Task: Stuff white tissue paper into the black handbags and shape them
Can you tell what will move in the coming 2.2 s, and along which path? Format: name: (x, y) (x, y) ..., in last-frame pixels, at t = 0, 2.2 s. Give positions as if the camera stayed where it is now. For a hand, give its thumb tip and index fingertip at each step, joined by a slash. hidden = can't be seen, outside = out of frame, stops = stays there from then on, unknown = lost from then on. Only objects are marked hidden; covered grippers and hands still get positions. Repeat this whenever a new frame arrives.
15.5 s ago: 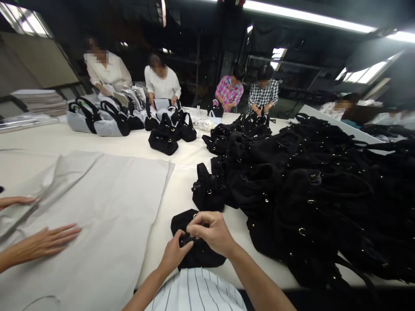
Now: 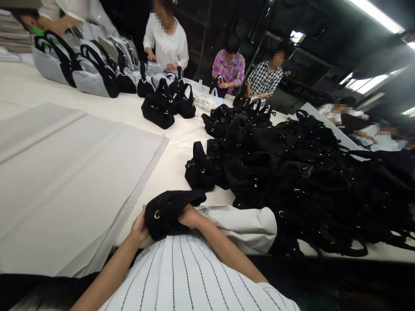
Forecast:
left hand: (150, 207)/(159, 204) (164, 211)/(161, 196)

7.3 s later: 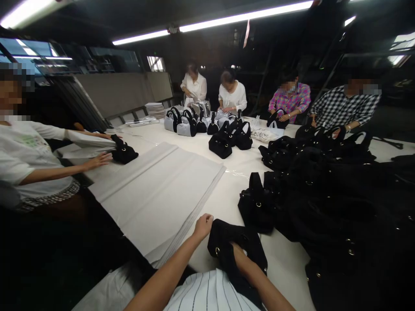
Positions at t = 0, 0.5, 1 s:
left hand: (214, 218)/(215, 221) (235, 252)/(226, 234) (231, 248)/(225, 232)

